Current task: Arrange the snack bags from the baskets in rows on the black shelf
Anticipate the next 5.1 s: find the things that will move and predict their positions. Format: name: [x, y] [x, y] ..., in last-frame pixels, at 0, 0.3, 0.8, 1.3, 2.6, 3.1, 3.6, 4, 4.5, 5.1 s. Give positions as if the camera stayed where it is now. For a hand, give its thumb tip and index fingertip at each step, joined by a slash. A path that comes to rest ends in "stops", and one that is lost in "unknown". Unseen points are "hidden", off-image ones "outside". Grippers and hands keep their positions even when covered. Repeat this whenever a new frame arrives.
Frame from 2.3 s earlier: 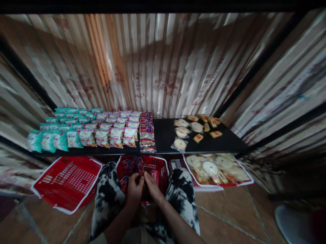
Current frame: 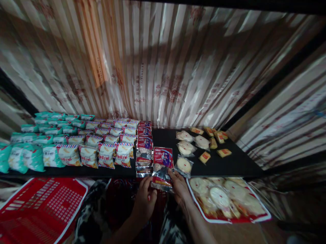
red and silver snack packet: [162, 168] [159, 152] [149, 131] [146, 128] stops
left hand: [153, 191]/[153, 178] [151, 167]/[153, 161] [147, 142]/[149, 136] [146, 134]/[148, 130] [149, 146]/[148, 139] [149, 146]/[148, 140] [150, 145]/[148, 140] [149, 147]/[148, 141] [150, 146]/[148, 141] [151, 152]/[153, 147]
right hand: [167, 169]/[167, 171] [162, 153]/[163, 152] [153, 132]/[155, 126] unknown

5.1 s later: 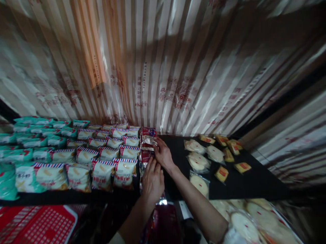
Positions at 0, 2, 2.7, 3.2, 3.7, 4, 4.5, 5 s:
red and silver snack packet: hidden [127, 225] [130, 243] outside [162, 207] [161, 175] [153, 155] [150, 148]
right hand: [155, 145]/[153, 140] [128, 216]/[126, 218] outside outside [181, 238]/[176, 213] [175, 187]/[172, 176] [163, 158]/[162, 154] [160, 152]/[158, 149]

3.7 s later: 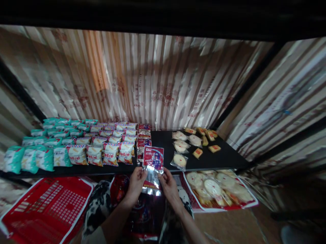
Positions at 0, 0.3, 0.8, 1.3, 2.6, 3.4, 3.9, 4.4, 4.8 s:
red and silver snack packet: [152, 169] [153, 153] [148, 142] [145, 138] stops
left hand: [148, 171]/[145, 170] [150, 164]/[146, 157] [145, 152]/[146, 146] [144, 146]/[143, 142] [147, 153]/[147, 146] [147, 157]/[151, 152] [133, 197]/[135, 194] [126, 181]/[125, 180] [126, 185]/[127, 186]
right hand: [159, 174]/[160, 168] [159, 153]/[159, 151] [154, 142]/[154, 140] [152, 139]/[151, 137] [140, 135]/[141, 131] [149, 139]/[148, 136] [140, 190]/[136, 188] [129, 189]/[125, 183] [129, 183]/[128, 184]

